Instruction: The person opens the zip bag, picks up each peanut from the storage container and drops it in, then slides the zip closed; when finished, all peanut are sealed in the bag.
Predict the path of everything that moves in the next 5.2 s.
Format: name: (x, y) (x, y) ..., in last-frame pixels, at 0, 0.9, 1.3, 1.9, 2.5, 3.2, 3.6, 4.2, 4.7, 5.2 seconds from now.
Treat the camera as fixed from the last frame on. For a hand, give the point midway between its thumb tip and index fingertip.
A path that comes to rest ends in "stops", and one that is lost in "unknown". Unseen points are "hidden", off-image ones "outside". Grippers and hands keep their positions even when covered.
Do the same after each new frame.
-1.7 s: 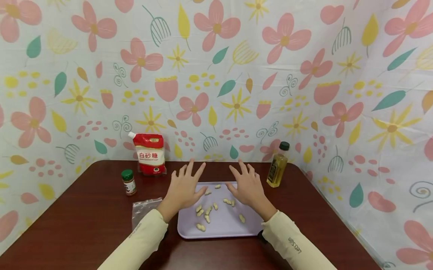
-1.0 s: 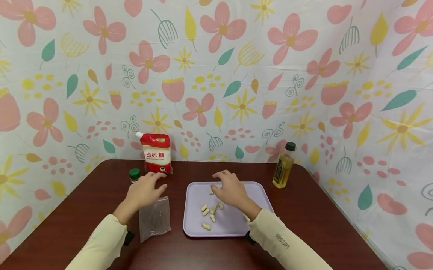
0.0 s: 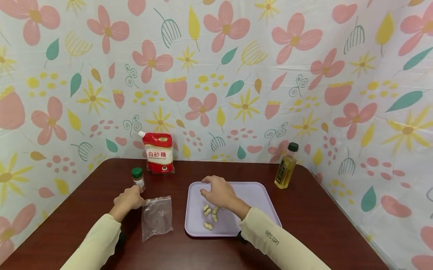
clear plastic zip bag: (157, 217) (161, 215) (168, 216) (188, 207) (208, 205) (212, 206) (213, 207) (212, 210) (215, 211) (213, 214)
left hand: (151, 199) (159, 201) (167, 195) (184, 188) (203, 184) (216, 187) (215, 187) (214, 190) (217, 190) (219, 192)
right hand: (208, 187) (211, 187) (213, 187) (212, 189) (224, 184) (225, 188) stops

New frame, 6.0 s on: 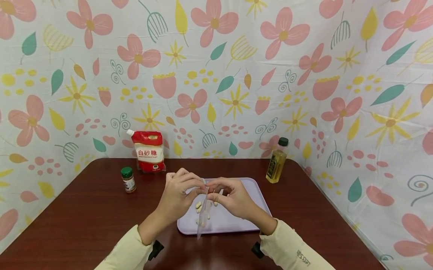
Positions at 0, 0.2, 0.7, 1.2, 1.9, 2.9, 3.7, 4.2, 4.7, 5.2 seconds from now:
clear plastic zip bag: (203, 210) (201, 210) (202, 222) (193, 224) (195, 226) (200, 221) (200, 223) (198, 220) (202, 217) (199, 207)
left hand: (212, 190) (212, 189) (212, 192) (214, 191) (208, 191) (205, 190) (201, 198) (204, 202) (204, 203) (216, 200)
right hand: (214, 193) (214, 192) (212, 196) (214, 194) (215, 196) (221, 197) (221, 204) (225, 216) (223, 221) (215, 219)

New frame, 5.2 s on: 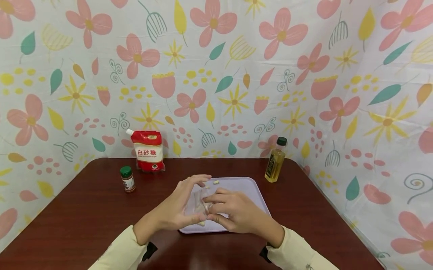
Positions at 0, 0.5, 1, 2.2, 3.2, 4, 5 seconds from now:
clear plastic zip bag: (199, 205) (200, 208) (202, 207) (205, 207) (204, 206) (193, 198) (192, 196)
left hand: (216, 198) (219, 208) (219, 204) (226, 203) (223, 204) (208, 193) (206, 191)
right hand: (214, 218) (218, 219) (221, 210) (207, 207) (209, 210) (217, 193) (209, 212)

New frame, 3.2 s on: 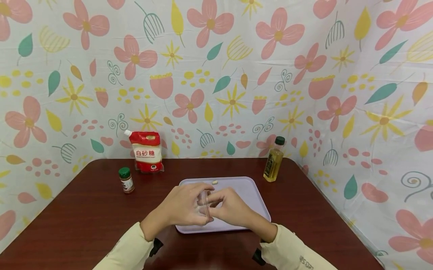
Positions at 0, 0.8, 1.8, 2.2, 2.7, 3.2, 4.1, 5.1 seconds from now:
clear plastic zip bag: (202, 205) (191, 198) stops
peanut in shell: (198, 222) (198, 222) (198, 222) (198, 222) (197, 222) (200, 219) (207, 189) (200, 187)
left hand: (221, 204) (206, 193) (204, 191) (205, 190) stops
right hand: (207, 210) (215, 193) (207, 212) (205, 219) (205, 224) (207, 220) (216, 191) (208, 188)

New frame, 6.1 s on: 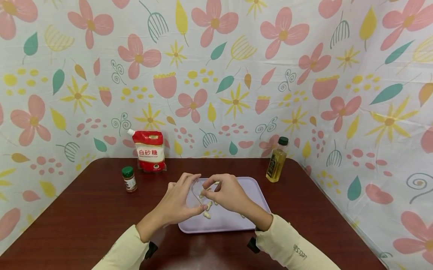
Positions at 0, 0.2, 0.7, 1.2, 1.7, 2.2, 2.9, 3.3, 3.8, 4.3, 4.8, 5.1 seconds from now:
peanut in shell: (207, 214) (207, 214) (207, 214) (207, 214) (207, 214) (205, 214) (206, 213) (207, 207) (213, 191) (208, 188) (203, 189) (201, 199)
right hand: (209, 191) (210, 190) (213, 189) (215, 194) (213, 205) (213, 215) (214, 214) (216, 206) (221, 193) (217, 190) (211, 191) (209, 191)

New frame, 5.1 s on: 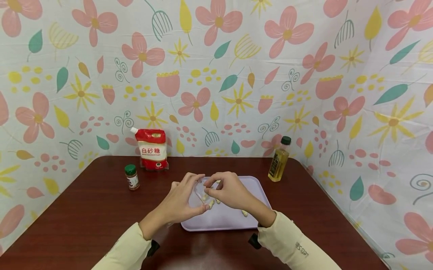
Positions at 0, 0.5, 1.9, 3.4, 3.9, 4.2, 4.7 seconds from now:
peanut in shell: (245, 213) (245, 213) (245, 213) (236, 202) (226, 193) (220, 191) (212, 189)
right hand: (212, 190) (218, 185) (248, 207) (242, 203) (231, 195) (225, 193) (217, 192)

